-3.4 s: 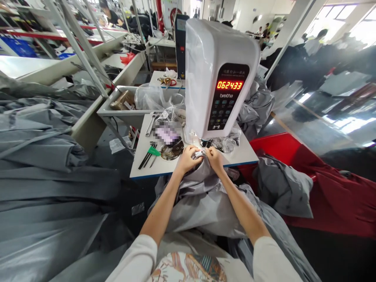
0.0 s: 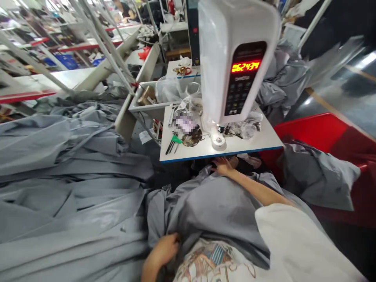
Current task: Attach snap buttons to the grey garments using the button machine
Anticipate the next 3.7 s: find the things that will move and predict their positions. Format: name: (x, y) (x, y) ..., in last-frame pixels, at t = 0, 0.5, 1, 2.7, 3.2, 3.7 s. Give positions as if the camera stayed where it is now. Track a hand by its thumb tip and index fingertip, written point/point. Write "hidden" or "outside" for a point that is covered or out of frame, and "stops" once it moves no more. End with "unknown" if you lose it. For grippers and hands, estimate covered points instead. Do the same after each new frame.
grey garment: (214, 208) (211, 210) (237, 235) (191, 231) (269, 237) (269, 246)
left hand: (181, 242)/(185, 246) (185, 192)/(182, 178) (200, 208)/(215, 200) unknown
right hand: (216, 169)/(215, 164) (216, 169)/(218, 169) outside (224, 188)/(221, 187) unknown

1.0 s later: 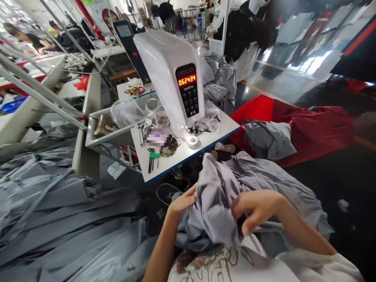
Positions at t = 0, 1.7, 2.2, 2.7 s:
grey garment: (229, 200) (195, 216) (244, 184) (241, 186)
right hand: (248, 234)/(244, 231) (207, 171)/(205, 172) unknown

